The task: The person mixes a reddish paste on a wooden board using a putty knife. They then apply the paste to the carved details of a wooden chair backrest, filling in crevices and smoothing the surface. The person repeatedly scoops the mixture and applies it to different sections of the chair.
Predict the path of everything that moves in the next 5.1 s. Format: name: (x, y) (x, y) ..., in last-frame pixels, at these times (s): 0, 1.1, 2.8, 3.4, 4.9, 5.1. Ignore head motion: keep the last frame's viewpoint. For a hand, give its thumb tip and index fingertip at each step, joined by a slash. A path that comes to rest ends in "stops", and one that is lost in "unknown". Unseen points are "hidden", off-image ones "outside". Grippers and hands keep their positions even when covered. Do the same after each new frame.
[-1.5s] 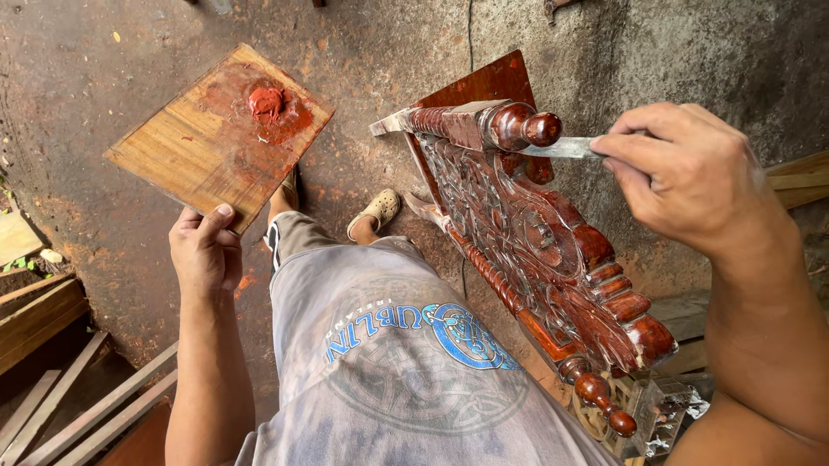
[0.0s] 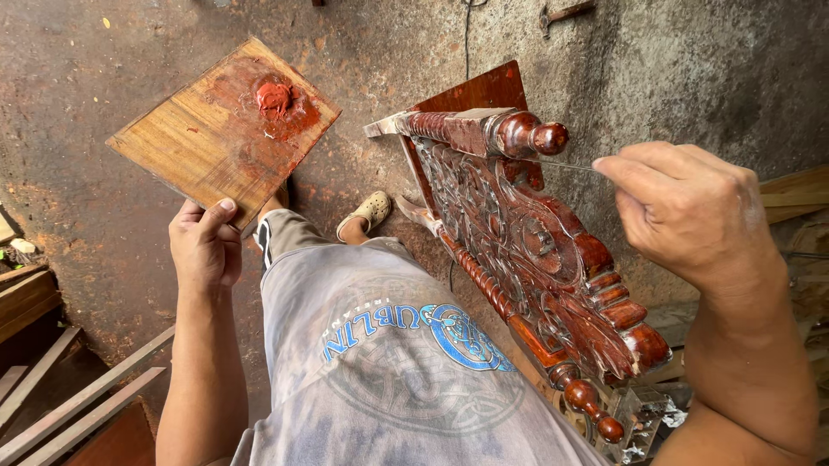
wooden board with red paste: (227, 133) (231, 131) (206, 77) (169, 100) (268, 239) (248, 177)
metal putty knife: (573, 166) (568, 170) hidden hidden (447, 438) (488, 413)
left hand: (227, 201)/(225, 185) (229, 199)/(228, 184) (183, 142)/(185, 127) (116, 133)/(130, 117) (223, 275)/(235, 265) (211, 211)/(221, 201)
right hand: (622, 173)/(603, 162) (612, 175)/(596, 169) (705, 333)/(705, 325) outside outside/(450, 458) (489, 456)/(495, 438)

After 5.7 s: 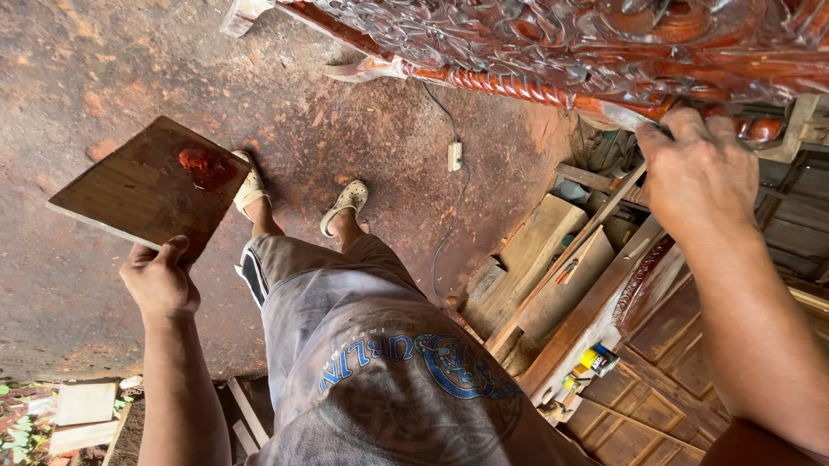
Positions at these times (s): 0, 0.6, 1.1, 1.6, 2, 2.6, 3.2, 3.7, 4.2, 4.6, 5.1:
wooden board with red paste: (153, 185) (183, 175) (151, 175) (151, 167) (150, 170) (157, 168) (174, 164) (172, 165) (168, 172) (170, 171) (125, 174)
metal putty knife: (631, 120) (619, 118) (640, 121) (634, 117) (619, 121) (642, 121) (650, 122) (656, 134) (682, 138) (573, 214) (542, 237)
left hand: (179, 239)/(172, 225) (203, 229)/(198, 216) (177, 232)/(169, 217) (176, 225)/(172, 208) (175, 227)/(170, 211) (181, 226)/(179, 211) (193, 221)/(192, 207) (192, 220)/(188, 204) (190, 225)/(186, 211) (179, 225)/(174, 209) (112, 239)/(105, 224)
right hand: (668, 155)/(643, 132) (630, 144)/(638, 137) (666, 147)/(657, 130) (662, 153)/(652, 135) (642, 162)/(640, 141) (663, 161)/(663, 145) (678, 159)/(678, 150) (679, 167)/(679, 152) (716, 186)/(701, 162) (585, 236)/(585, 222) (534, 244)/(541, 236)

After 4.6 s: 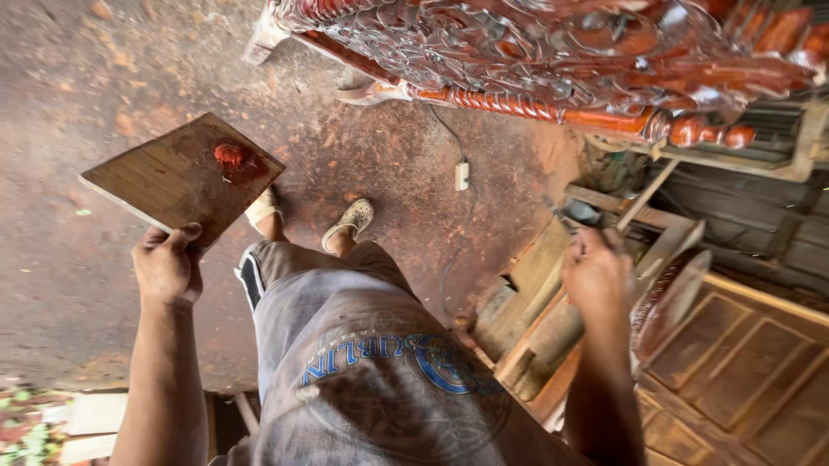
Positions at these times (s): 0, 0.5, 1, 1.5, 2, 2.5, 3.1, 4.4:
wooden board with red paste: (187, 179) (146, 181) (42, 98) (27, 41) (50, 60) (123, 93) (234, 218) outside
metal putty knife: (565, 221) (537, 245) (560, 182) (532, 175) (508, 168) (427, 256) (437, 320) (339, 297)
left hand: (192, 228)/(188, 213) (131, 239)/(125, 226) (16, 124)/outside outside (13, 78)/(6, 64) (88, 116)/(81, 109) (211, 243)/(208, 235) (10, 291)/(6, 282)
right hand: (577, 242)/(577, 228) (530, 252)/(536, 244) (541, 212)/(565, 193) (529, 196)/(558, 172) (496, 204)/(512, 178) (427, 281)/(433, 264) (442, 336)/(444, 325) (358, 328)/(357, 311)

